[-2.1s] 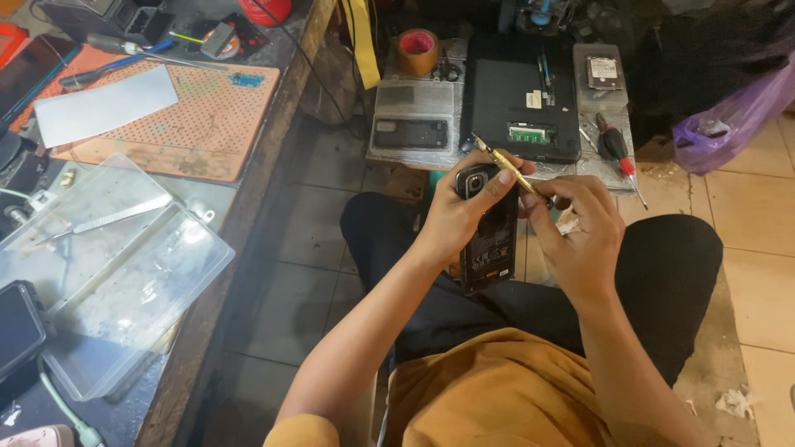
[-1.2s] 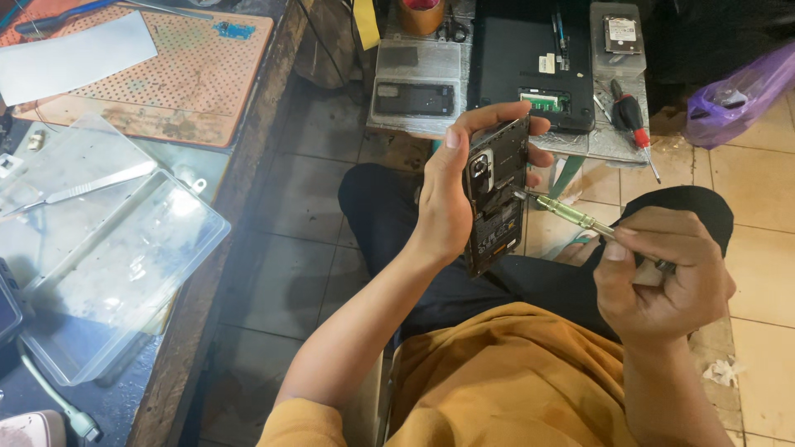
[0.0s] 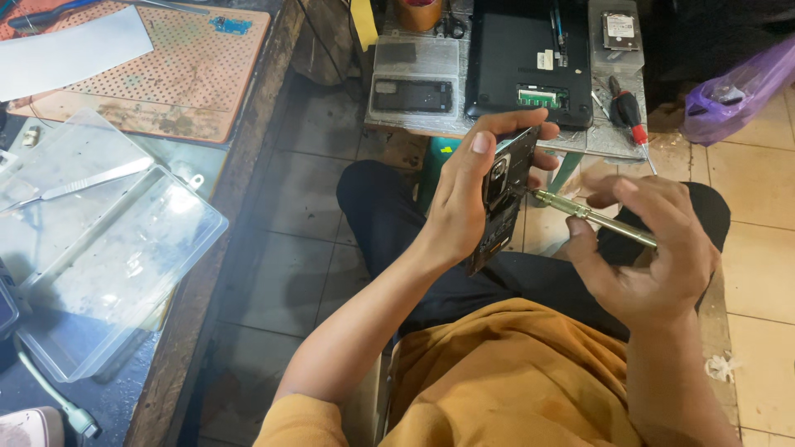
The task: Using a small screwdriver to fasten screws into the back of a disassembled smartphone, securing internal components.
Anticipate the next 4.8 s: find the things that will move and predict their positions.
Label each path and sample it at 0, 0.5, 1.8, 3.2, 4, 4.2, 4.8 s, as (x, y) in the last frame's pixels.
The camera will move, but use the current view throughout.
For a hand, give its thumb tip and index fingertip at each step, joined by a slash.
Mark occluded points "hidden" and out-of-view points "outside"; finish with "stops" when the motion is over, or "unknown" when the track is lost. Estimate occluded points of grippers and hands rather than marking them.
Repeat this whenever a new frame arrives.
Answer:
black smartphone with back cover removed: (504, 199) (504, 199) (503, 201) (508, 214) (455, 172) stops
gold precision screwdriver: (593, 217) (590, 220) (585, 213) (600, 203) (629, 270) (619, 266) (594, 262)
left hand: (487, 136)/(540, 117) (490, 135)/(539, 118) (481, 124)/(534, 116) (462, 108)/(538, 120) (358, 113)/(417, 73) (360, 116)/(416, 75) (372, 134)/(424, 85)
right hand: (579, 212)/(619, 189) (572, 212)/(616, 186) (601, 203)/(613, 189) (615, 191)/(640, 175) (637, 255)/(686, 247) (632, 250)/(674, 244) (605, 251)/(612, 238)

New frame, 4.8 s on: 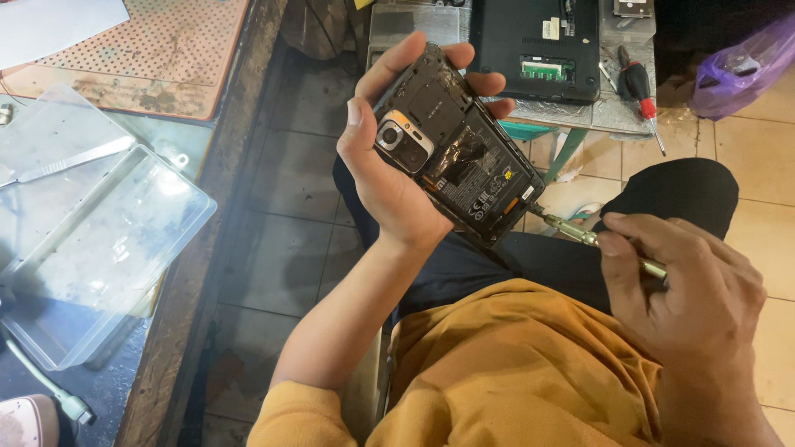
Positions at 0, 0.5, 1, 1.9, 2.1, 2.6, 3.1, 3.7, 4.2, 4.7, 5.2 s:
black smartphone with back cover removed: (455, 147) (452, 147) (451, 144) (453, 144) (452, 144) (512, 187) (514, 186) (526, 185) (537, 206) (500, 170) (500, 178)
gold precision screwdriver: (600, 242) (596, 239) (594, 232) (596, 226) (610, 223) (657, 224) (635, 231) (630, 202) (621, 205) (597, 211) (592, 191)
left hand: (363, 105)/(420, 50) (360, 108)/(414, 49) (357, 103)/(410, 45) (366, 115)/(417, 53) (365, 114)/(412, 53) (439, 109)/(545, 89) (459, 122)/(549, 92) (510, 247)/(539, 126) (537, 288)/(529, 179) (456, 115)/(527, 77) (462, 95)/(534, 81)
right hand: (612, 231)/(620, 217) (603, 227)/(610, 210) (598, 233)/(616, 202) (595, 223)/(626, 194) (612, 221)/(655, 196) (667, 231)/(742, 210) (632, 227)/(691, 216) (610, 207)/(684, 166) (614, 206)/(649, 174) (584, 197)/(604, 193) (587, 183)/(576, 167)

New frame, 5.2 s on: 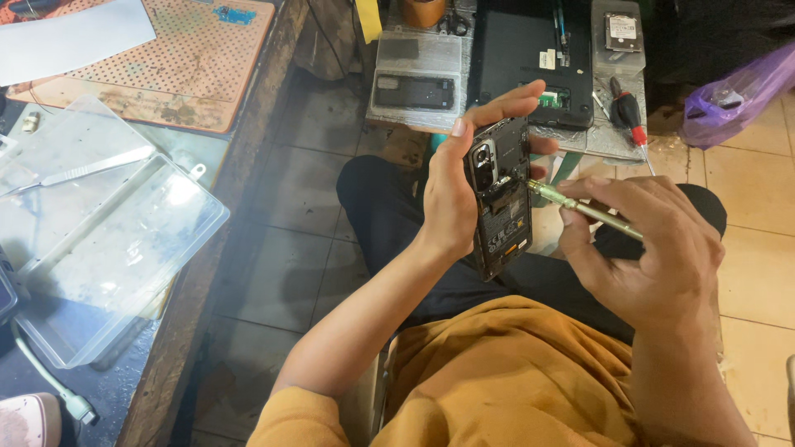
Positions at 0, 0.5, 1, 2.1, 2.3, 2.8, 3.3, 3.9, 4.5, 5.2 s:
black smartphone with back cover removed: (501, 196) (503, 200) (512, 214) (520, 219) (520, 218) (519, 219) (523, 218) (519, 221) stops
gold precision screwdriver: (586, 211) (592, 206) (645, 203) (630, 191) (629, 192) (629, 190) (633, 191) (658, 193) (654, 192) (642, 199)
left hand: (467, 119)/(533, 109) (466, 118)/(536, 120) (554, 165)/(562, 159) (525, 148)/(537, 145) (523, 147)/(538, 148) (525, 145)/(541, 147) (530, 145)/(549, 149) (539, 163)/(560, 145) (543, 168)/(553, 165) (532, 164)/(542, 160)
right hand: (582, 203)/(571, 188) (574, 203)/(604, 166) (622, 198)/(698, 172) (635, 182)/(701, 162) (632, 187)/(704, 165) (627, 190)/(693, 165) (635, 190)/(704, 168) (683, 183)/(727, 165) (677, 181)/(718, 163) (661, 191)/(716, 176)

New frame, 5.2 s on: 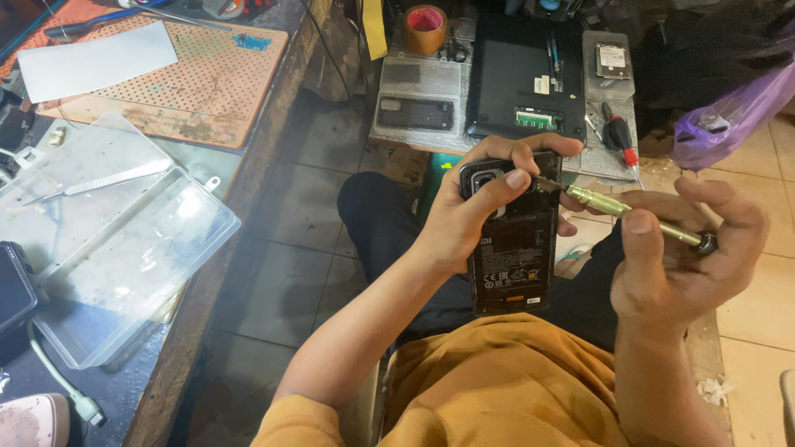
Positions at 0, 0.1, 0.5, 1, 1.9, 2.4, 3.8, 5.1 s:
black smartphone with back cover removed: (512, 233) (513, 233) (509, 216) (511, 219) (513, 220) (508, 198) stops
gold precision screwdriver: (627, 214) (627, 215) (645, 224) (651, 216) (652, 213) (633, 218) (624, 199) (643, 218)
left hand: (523, 179)/(532, 176) (526, 173)/(533, 176) (529, 182)/(531, 136) (526, 189)/(524, 158) (530, 195)/(530, 165) (530, 191)/(529, 165) (528, 184)/(529, 162) (545, 189)/(551, 175)
right hand: (644, 206)/(694, 193) (641, 211)/(695, 196) (658, 213)/(720, 215) (672, 202)/(724, 200) (673, 197)/(723, 193) (612, 221)/(687, 206) (606, 187)/(664, 165) (630, 212)/(713, 189)

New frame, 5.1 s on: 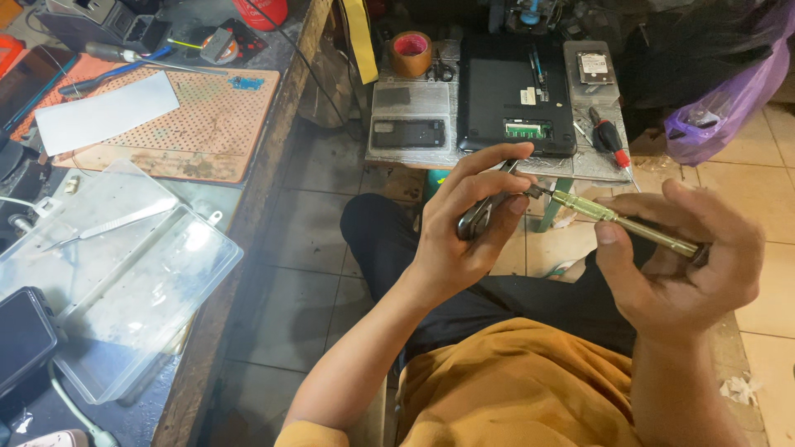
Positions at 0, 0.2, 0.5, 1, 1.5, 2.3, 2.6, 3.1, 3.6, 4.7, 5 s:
black smartphone with back cover removed: (484, 211) (481, 211) (496, 241) (498, 249) (486, 237) (479, 230) (479, 229) (482, 231) (478, 230) (498, 245) (496, 244)
gold precision screwdriver: (619, 221) (616, 224) (615, 225) (610, 225) (603, 246) (592, 237) (589, 236) (563, 276) (551, 275) (635, 232) (633, 231)
left hand: (520, 201)/(524, 189) (518, 203)/(518, 199) (501, 194)/(502, 192) (507, 194)/(509, 190) (428, 164)/(495, 174) (429, 173)/(493, 174) (436, 179)/(496, 179) (443, 176)/(498, 176) (444, 178)/(497, 175) (510, 209)/(525, 203) (511, 210)/(523, 205)
right hand: (607, 216)/(678, 190) (603, 219)/(677, 194) (603, 227)/(681, 193) (595, 226)/(665, 193) (591, 244)/(670, 223) (578, 234)/(642, 218) (575, 234)/(636, 217) (547, 282)/(590, 252) (531, 275)/(570, 257) (648, 225)/(699, 207) (646, 223)/(694, 206)

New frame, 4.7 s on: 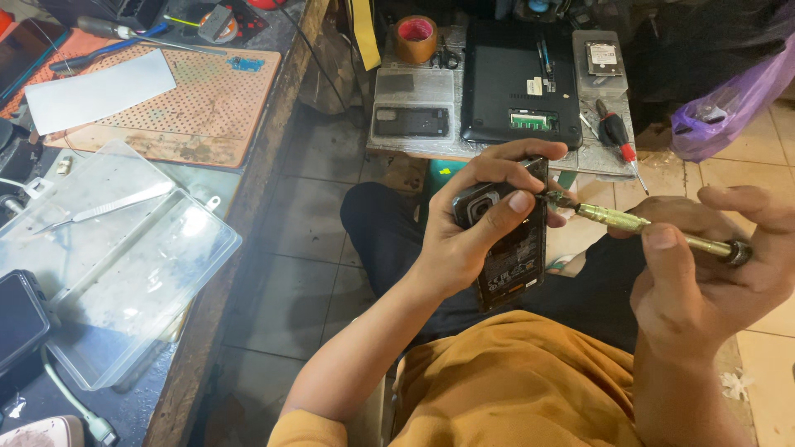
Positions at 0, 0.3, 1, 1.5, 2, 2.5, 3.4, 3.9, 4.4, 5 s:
black smartphone with back cover removed: (508, 237) (506, 237) (519, 262) (521, 265) (521, 257) (517, 256) (516, 259) (517, 261) (519, 261) (514, 257)
gold precision screwdriver: (648, 227) (646, 226) (650, 231) (651, 236) (646, 233) (642, 232) (623, 234) (615, 237) (620, 239) (638, 256)
left hand: (522, 200)/(537, 194) (524, 201)/(536, 196) (514, 180)/(530, 193) (517, 191)/(536, 194) (532, 196)/(537, 197) (522, 187)/(534, 195) (524, 196)/(527, 197) (532, 204)/(526, 194) (518, 195)/(531, 202) (530, 210)/(527, 202)
right hand: (663, 220)/(717, 202) (661, 218)/(712, 201) (672, 226)/(709, 206) (668, 235)/(712, 217) (656, 230)/(707, 224) (644, 232)/(707, 223) (621, 237)/(685, 233) (612, 237)/(678, 242) (622, 243)/(689, 240) (635, 252)/(710, 246)

